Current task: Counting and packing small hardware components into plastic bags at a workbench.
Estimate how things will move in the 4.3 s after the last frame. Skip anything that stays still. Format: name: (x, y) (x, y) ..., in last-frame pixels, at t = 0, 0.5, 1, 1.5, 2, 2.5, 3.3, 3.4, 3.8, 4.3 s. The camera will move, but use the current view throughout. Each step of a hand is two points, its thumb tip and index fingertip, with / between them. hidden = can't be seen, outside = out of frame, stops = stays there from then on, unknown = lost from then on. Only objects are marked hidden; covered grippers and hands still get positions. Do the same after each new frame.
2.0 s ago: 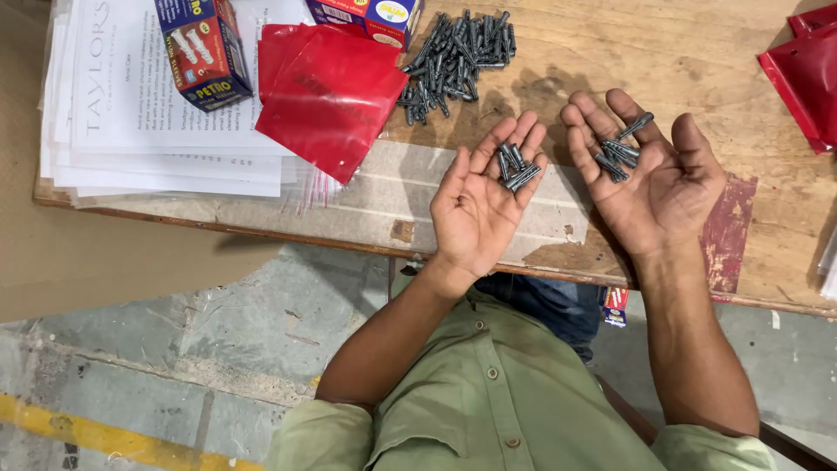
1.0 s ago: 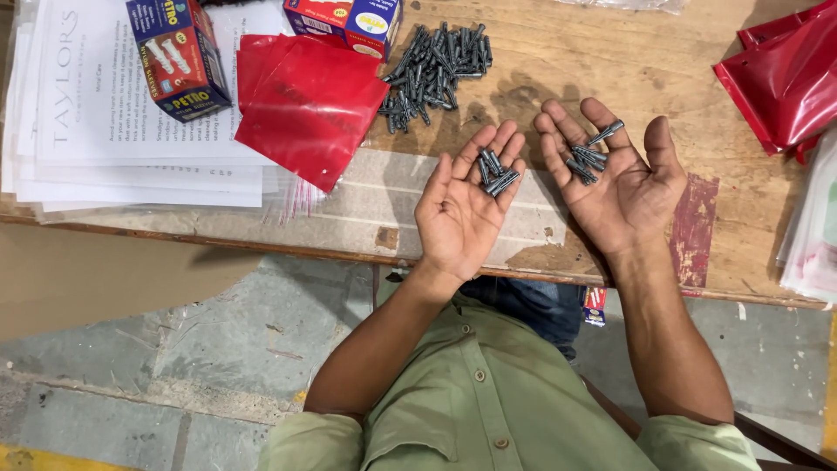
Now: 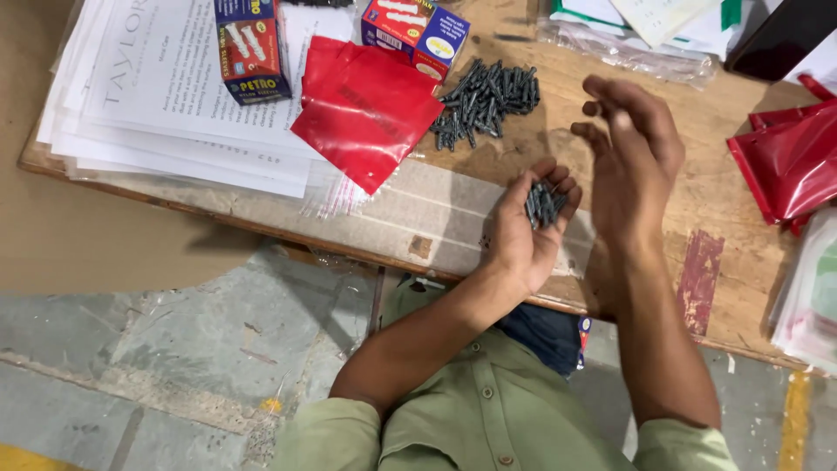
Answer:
handful of grey wall plugs: (543, 204) (534, 214) (536, 215) (538, 214) (541, 215) (540, 212) (553, 211) (558, 202) (601, 184) (609, 185)
few grey wall plugs: hidden hidden (576, 86) (574, 96) (556, 94) (577, 93) (653, 122) (670, 136) (645, 174) hidden
left hand: (524, 172)/(549, 165) (524, 179)/(547, 182) (525, 178)/(555, 182) (528, 176)/(558, 182) (530, 177)/(561, 181) (531, 175)/(562, 179) (547, 172)/(574, 177) (548, 165)/(576, 167) (575, 145)/(618, 137) (590, 149)/(624, 143)
right hand: (615, 119)/(611, 95) (537, 112)/(536, 91) (588, 93)/(588, 81) (588, 105)/(585, 88) (560, 99)/(554, 87) (590, 98)/(593, 86) (648, 131)/(641, 144) (679, 136)/(658, 147) (660, 179)/(637, 179) (702, 154)/(678, 144)

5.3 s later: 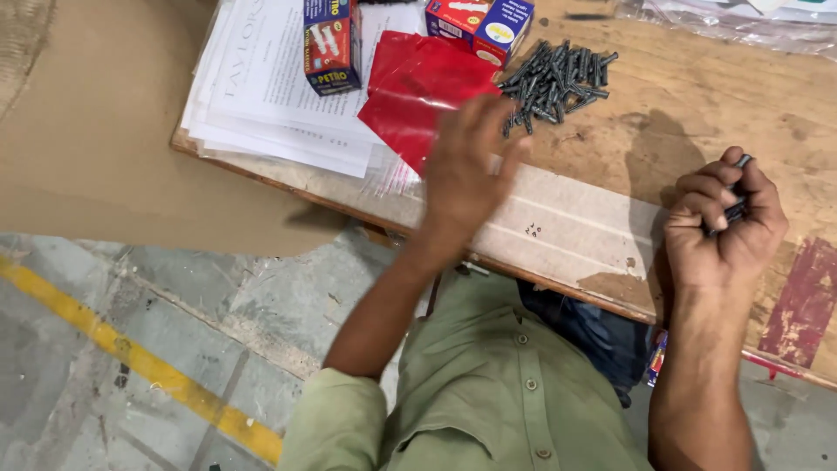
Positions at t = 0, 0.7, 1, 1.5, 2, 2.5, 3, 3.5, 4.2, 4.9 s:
handful of grey wall plugs: (732, 203) (709, 203) (702, 210) (716, 216) (794, 253) (788, 254) (776, 249) (770, 243) (667, 267) (690, 282)
red plastic bag: (421, 105) (417, 92) (417, 90) (542, 130) (548, 174) (584, 227) (570, 217) (573, 185) (582, 177) (605, 163)
stack of red plastic bags: (411, 81) (411, 81) (419, 69) (449, 72) stops
left hand: (529, 141)/(511, 104) (416, 116)/(411, 110) (450, 130)/(433, 95) (529, 150)/(540, 138) (544, 225)/(561, 210) (526, 231)/(550, 224) (563, 281)/(589, 250) (585, 229)/(580, 200) (617, 208)/(609, 201) (633, 200)/(632, 190)
right hand: (755, 168)/(740, 165) (725, 168)/(707, 164) (719, 173)/(699, 169) (734, 184)/(715, 177) (836, 225)/(812, 217) (823, 222)/(798, 224) (813, 218)/(788, 209) (805, 211)/(780, 204) (655, 228)/(636, 212) (659, 241)/(639, 233)

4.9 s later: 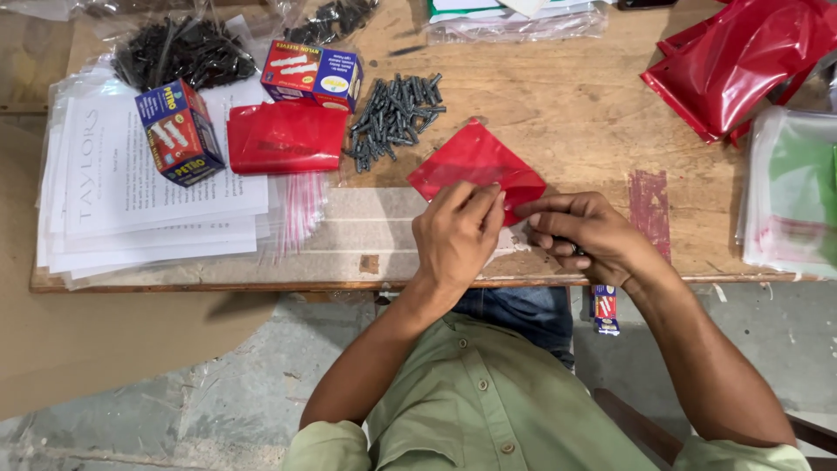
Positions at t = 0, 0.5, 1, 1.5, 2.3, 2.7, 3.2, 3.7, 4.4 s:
handful of grey wall plugs: (575, 247) (570, 210) (570, 195) (569, 188) hidden hidden hidden hidden hidden
red plastic bag: (476, 170) (497, 166) (507, 168) (507, 142) (535, 125) (558, 124) (619, 89) (713, 89) hidden
red plastic bag: (286, 139) (286, 139) (286, 139) (286, 139) (286, 139) (286, 139) (286, 139) (286, 139) (257, 179)
stack of red plastic bags: (286, 141) (286, 141) (286, 141) (286, 141) (286, 141) (286, 141) (286, 141) (286, 141) (258, 182)
left hand: (499, 194)/(495, 186) (543, 189)/(540, 177) (552, 184)/(548, 173) (563, 177)/(558, 161) (562, 149)/(555, 134) (540, 132)/(543, 118) (526, 156)/(529, 129) (500, 228)/(502, 212) (466, 259)/(460, 241)
right hand: (540, 221)/(524, 220) (564, 185)/(550, 191) (587, 165)/(574, 163) (567, 158)/(553, 150) (624, 77)/(554, 103) (602, 123)/(578, 105) (661, 116)/(663, 96) (730, 123)/(741, 70) (321, 193)/(327, 174)

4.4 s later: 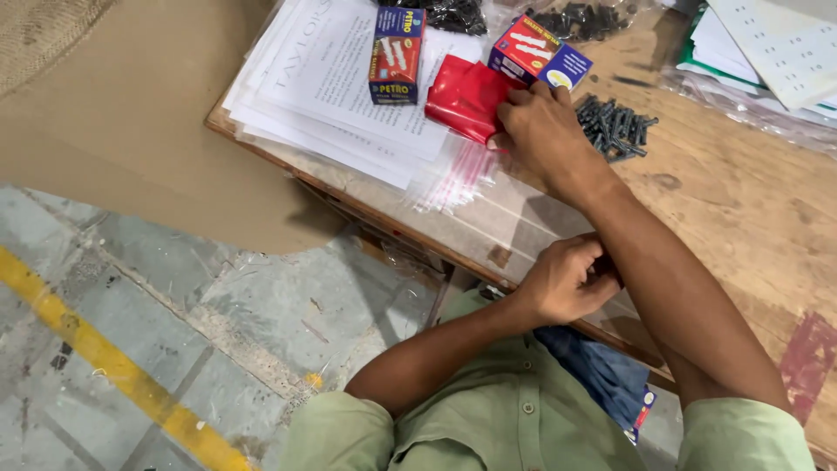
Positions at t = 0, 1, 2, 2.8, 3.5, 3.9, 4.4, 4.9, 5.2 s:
red plastic bag: (471, 99) (464, 110) (469, 137) (505, 231) (685, 248) (701, 258) (675, 253) (682, 252) (685, 259)
stack of red plastic bags: (468, 102) (466, 112) (463, 111) (489, 105) (490, 114) stops
handful of grey wall plugs: hidden hidden hidden hidden hidden hidden hidden (670, 161) (726, 197)
left hand: (618, 279)/(621, 260) (622, 284)/(622, 256) (572, 289)/(576, 277) (474, 139)/(473, 120) (690, 231)/(689, 215) (671, 247)/(682, 228) (617, 251)/(623, 210) (627, 258)/(625, 199) (634, 263)/(626, 203)
right hand: (494, 144)/(510, 130) (490, 86)/(484, 72) (497, 173)/(492, 103) (534, 264)/(520, 240) (675, 276)/(671, 272) (669, 270)/(677, 271) (709, 174)/(716, 146) (677, 174)/(683, 150) (729, 205)/(732, 192)

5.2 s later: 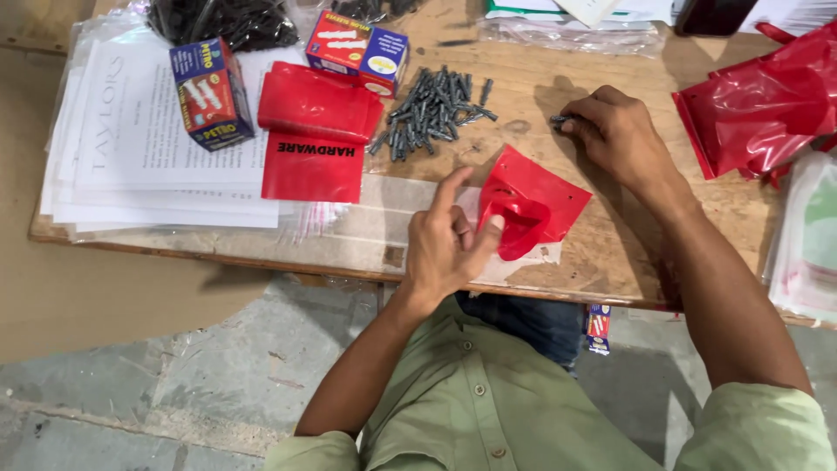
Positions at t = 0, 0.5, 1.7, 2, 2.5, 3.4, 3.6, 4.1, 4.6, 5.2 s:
handful of grey wall plugs: (560, 120) (563, 119) (533, 129) (535, 138) (538, 135) (467, 72) (430, 65) (429, 64) (459, 76) (532, 124)
few grey wall plugs: hidden hidden hidden hidden hidden hidden hidden (496, 110) (526, 127) (600, 97)
left hand: (493, 223)/(466, 170) (507, 125)/(520, 99) (504, 86)/(547, 108) (500, 91)/(547, 116) (498, 91)/(548, 113) (482, 81)/(473, 45) (438, 67)/(423, 32) (436, 66)/(423, 32) (464, 80)/(456, 49) (514, 108)/(538, 92)
right hand: (565, 127)/(564, 114) (572, 129)/(564, 110) (566, 101)/(558, 90) (564, 108)/(553, 90) (557, 100)/(537, 91) (531, 119)/(509, 91) (503, 111)/(494, 101) (498, 122)/(497, 105) (531, 133)/(532, 124) (600, 101)/(601, 94)

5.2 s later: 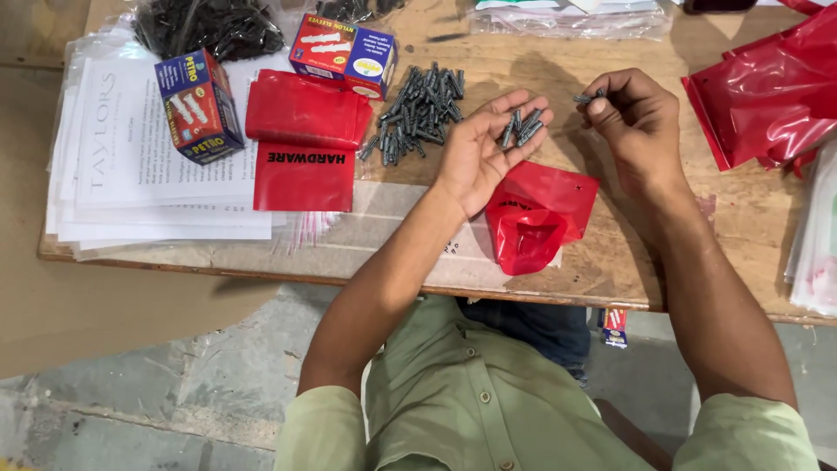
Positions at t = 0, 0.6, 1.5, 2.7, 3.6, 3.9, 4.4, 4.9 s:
few grey wall plugs: (590, 97) (545, 116) (558, 108) hidden hidden hidden hidden hidden
left hand: (501, 112)/(527, 93) (510, 129)/(539, 105) (505, 142)/(541, 116) (503, 138)/(536, 113) (505, 138)/(537, 114) (502, 133)/(534, 106) (519, 122)/(533, 99) (512, 117)/(531, 99)
right hand: (590, 101)/(590, 93) (561, 125)/(542, 105) (560, 116)/(549, 95) (554, 148)/(537, 122) (563, 135)/(550, 100) (591, 104)/(574, 85) (584, 111)/(563, 94) (584, 113)/(562, 95)

